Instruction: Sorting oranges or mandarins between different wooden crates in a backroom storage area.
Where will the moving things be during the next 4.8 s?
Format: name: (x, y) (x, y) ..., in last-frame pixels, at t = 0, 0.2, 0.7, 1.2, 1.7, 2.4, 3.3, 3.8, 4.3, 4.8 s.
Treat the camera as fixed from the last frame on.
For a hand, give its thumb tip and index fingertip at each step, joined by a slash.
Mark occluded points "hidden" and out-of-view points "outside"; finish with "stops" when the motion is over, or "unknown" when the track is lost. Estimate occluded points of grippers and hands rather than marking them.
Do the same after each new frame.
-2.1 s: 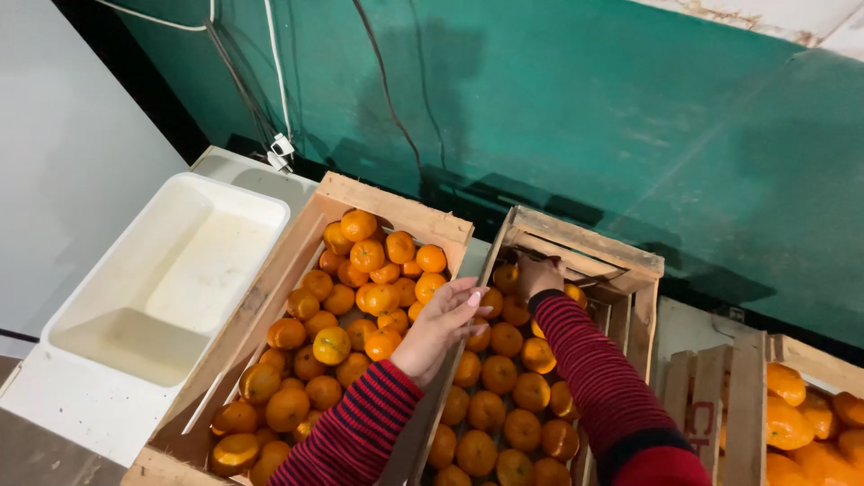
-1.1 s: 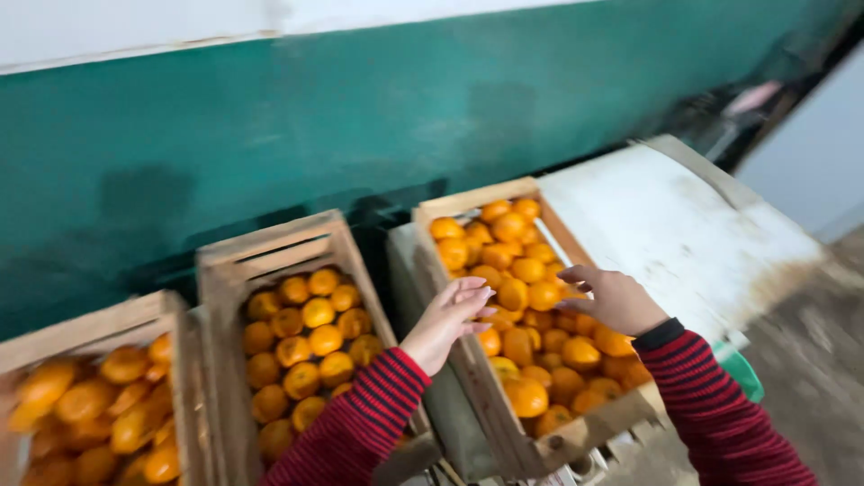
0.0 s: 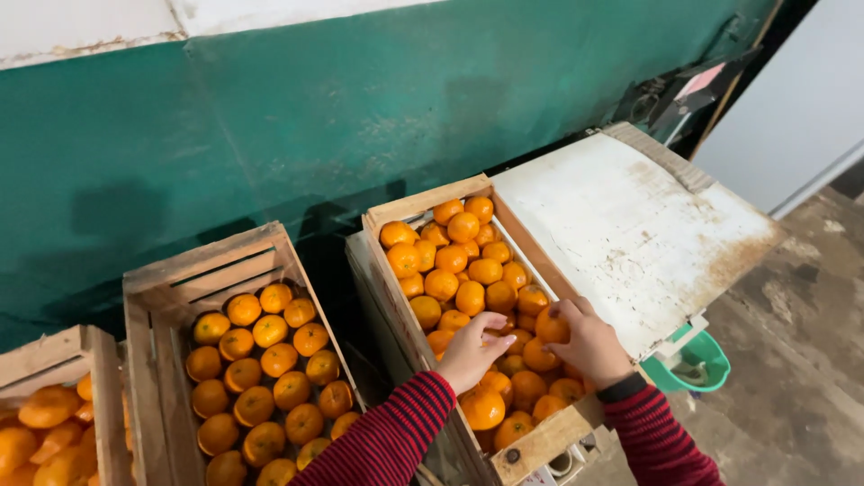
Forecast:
orange mandarin: (552, 325) (533, 323) (533, 329) (523, 323) (509, 317) (482, 306) (470, 307) (459, 311) stops
orange mandarin: hidden hidden hidden hidden (553, 320) (538, 310) (524, 311) (484, 338) stops
left hand: (512, 338)/(503, 322) (514, 331)/(511, 312) (521, 337)/(514, 308) (515, 325)/(511, 304) (506, 323)/(502, 296) (477, 304)/(475, 299) (473, 305)/(476, 300) (457, 305)/(470, 304) (455, 302)/(460, 303) (454, 305)/(461, 304)
right hand: (549, 347)/(550, 305) (535, 351)/(544, 305) (534, 354)/(528, 302) (530, 348)/(543, 305) (561, 346)/(543, 319) (533, 339)/(529, 281) (508, 344)/(527, 284) (489, 376)/(482, 316) (522, 322)/(520, 274) (550, 318)/(549, 311)

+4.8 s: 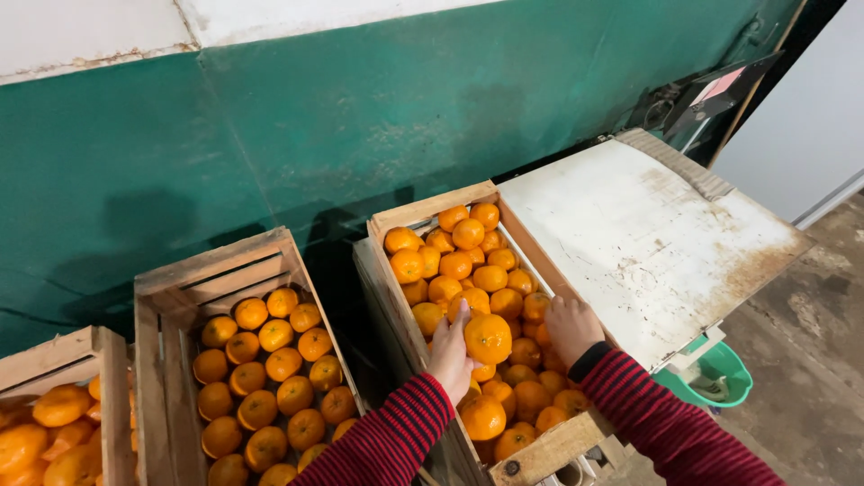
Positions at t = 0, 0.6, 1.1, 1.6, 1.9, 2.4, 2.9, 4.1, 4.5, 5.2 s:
orange mandarin: (463, 309) (467, 311) (472, 311) (471, 309) (467, 302) (308, 343) (202, 373) (200, 362) (199, 363) (198, 354)
orange mandarin: (487, 339) (488, 342) (489, 343) (487, 341) (483, 336) (332, 379) (238, 388) (230, 378) stops
orange mandarin: (548, 333) (541, 294) (555, 291) (572, 294) (552, 292) (364, 312) (218, 314) (258, 315) (261, 315) (246, 315)
left hand: (460, 306)/(467, 305) (463, 306)/(474, 306) (465, 307)/(475, 307) (464, 306)/(474, 305) (458, 300)/(468, 299) (297, 345)/(313, 335) (197, 367)/(218, 364) (188, 360)/(208, 361) (188, 360)/(209, 357) (182, 354)/(207, 348)
right hand: (558, 323)/(558, 316) (531, 320)/(555, 273) (537, 314)/(563, 269) (597, 265)/(545, 286) (578, 265)/(532, 268) (371, 322)/(351, 288) (243, 329)/(214, 293) (268, 295)/(254, 288) (268, 297)/(247, 293) (261, 299)/(238, 296)

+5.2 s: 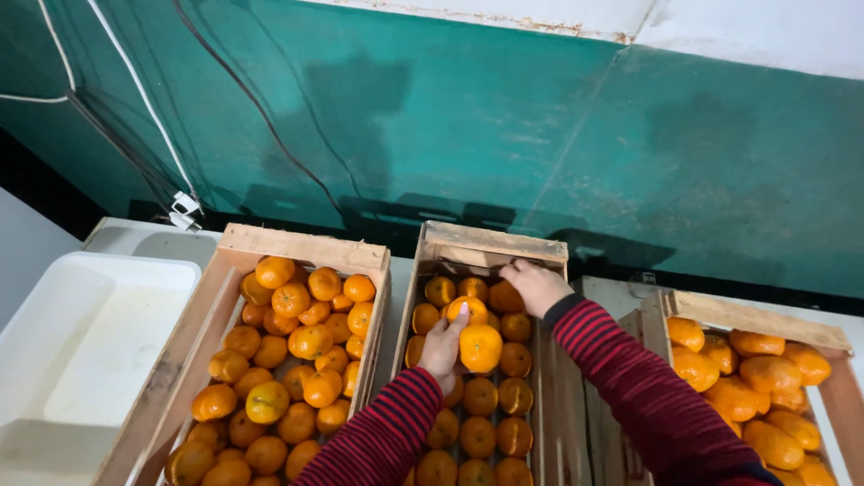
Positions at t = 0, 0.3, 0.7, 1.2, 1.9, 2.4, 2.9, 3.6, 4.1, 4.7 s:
orange mandarin: (467, 312) (466, 311) (463, 308) (459, 311) (457, 308) (457, 306) (457, 308) (458, 310) (483, 309) (504, 324)
left hand: (463, 307)/(470, 309) (462, 307)/(469, 311) (461, 304)/(468, 310) (456, 306)/(463, 309) (453, 305)/(462, 305) (451, 303)/(460, 305) (452, 303)/(462, 305) (454, 305)/(465, 310) (469, 308)/(488, 314) (452, 304)/(472, 316)
right hand: (523, 288)/(505, 274) (509, 306)/(498, 288) (493, 282)/(491, 266) (509, 282)/(500, 269) (517, 297)/(511, 274) (530, 322)/(500, 282) (526, 305)/(510, 283) (518, 299)/(508, 294) (500, 333)/(463, 278) (513, 326)/(505, 314)

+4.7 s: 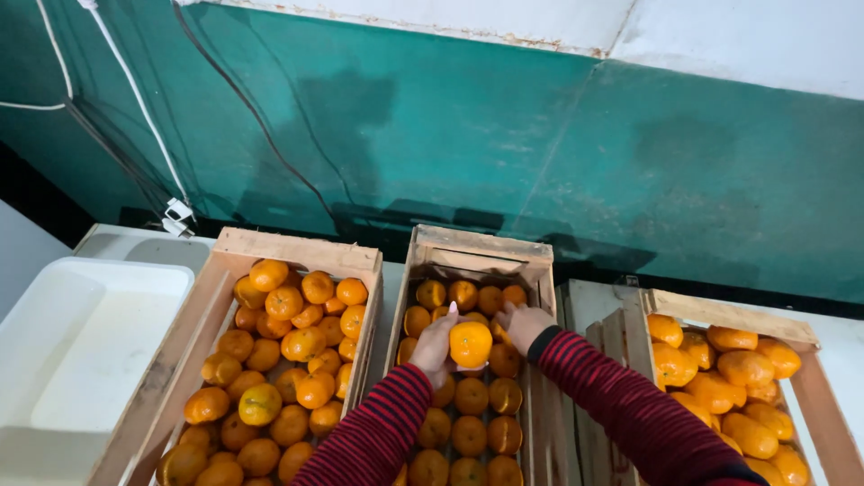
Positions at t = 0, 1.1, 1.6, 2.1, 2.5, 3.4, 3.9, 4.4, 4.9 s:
orange mandarin: (470, 343) (470, 341) (469, 341) (481, 345) (506, 357) (507, 359) (519, 358) stops
yellow-orange mandarin: hidden hidden hidden hidden hidden hidden hidden (857, 462) (813, 439)
left hand: (451, 306)/(470, 319) (446, 305)/(468, 319) (445, 307)/(466, 319) (454, 303)/(477, 316) (452, 321)/(452, 326) (458, 340)/(456, 342) (531, 357)/(528, 350) (799, 451)/(778, 453) (746, 435)/(747, 407)
right hand: (510, 329)/(502, 318) (503, 323)/(496, 314) (515, 321)/(500, 308) (485, 381)/(474, 321) (517, 359)/(509, 340) (516, 355)/(509, 345) (609, 379)/(616, 341) outside (761, 470)/(797, 439)

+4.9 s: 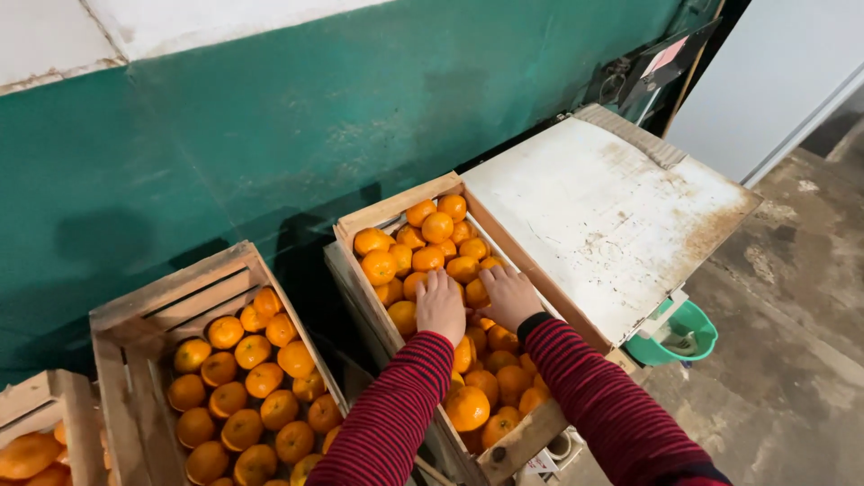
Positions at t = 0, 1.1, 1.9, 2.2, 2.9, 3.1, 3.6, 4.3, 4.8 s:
yellow-orange mandarin: (436, 288) (432, 266) (457, 286) (453, 289) (181, 355) (184, 350) (188, 339) stops
yellow-orange mandarin: (491, 269) (493, 269) (513, 272) (506, 262) (201, 336) (196, 333) (216, 327) (218, 326) (224, 312)
left hand: (458, 297)/(447, 277) (440, 271)/(437, 257) (473, 295)/(463, 275) (474, 307)/(449, 265) (209, 363)/(152, 346) (211, 359)/(158, 346) (206, 349)/(166, 336) (210, 345)/(172, 332) (214, 343)/(170, 336)
right hand: (480, 312)/(485, 276) (476, 290)/(484, 252) (525, 239)/(506, 252) (532, 248)/(504, 237) (217, 360)/(188, 315) (212, 350)/(188, 313) (234, 331)/(214, 310) (233, 330)/(217, 306) (221, 351)/(216, 321)

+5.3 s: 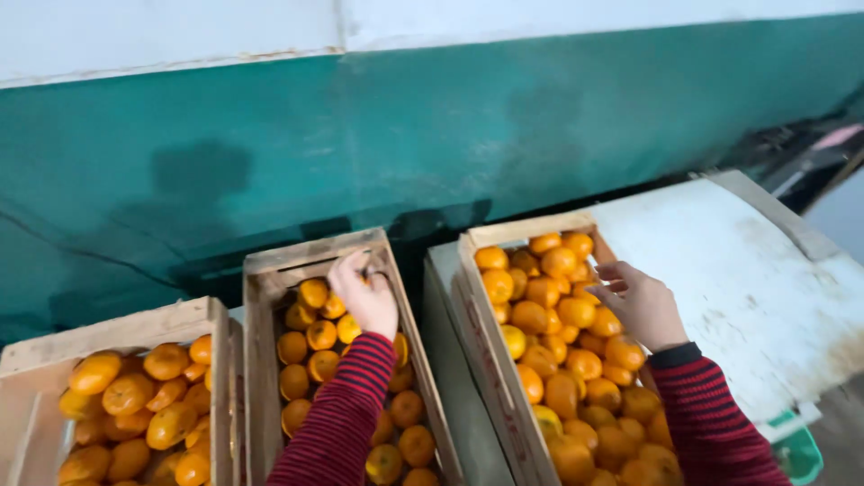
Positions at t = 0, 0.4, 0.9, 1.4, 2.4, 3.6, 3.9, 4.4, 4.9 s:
orange mandarin: hidden hidden (538, 296) (597, 295) (615, 299) (298, 303) (298, 303) (300, 305) (307, 317)
yellow-orange mandarin: hidden (594, 286) (591, 288) (620, 270) (622, 279) (339, 302) (342, 302) (340, 302) (337, 307)
left hand: (371, 270)/(363, 254) (557, 307)/(554, 283) (534, 302)/(530, 294) (585, 296)/(570, 280) (591, 297)/(588, 283) (331, 323)/(306, 295) (331, 323)/(308, 295) (330, 320)/(308, 304) (311, 306)/(291, 302)
right hand: (590, 290)/(602, 271) (576, 314)/(589, 278) (576, 322)/(585, 289) (647, 266)/(623, 241) (662, 274)/(612, 259) (353, 311)/(335, 287) (354, 300)/(336, 282) (345, 295)/(336, 288) (348, 310)/(340, 284)

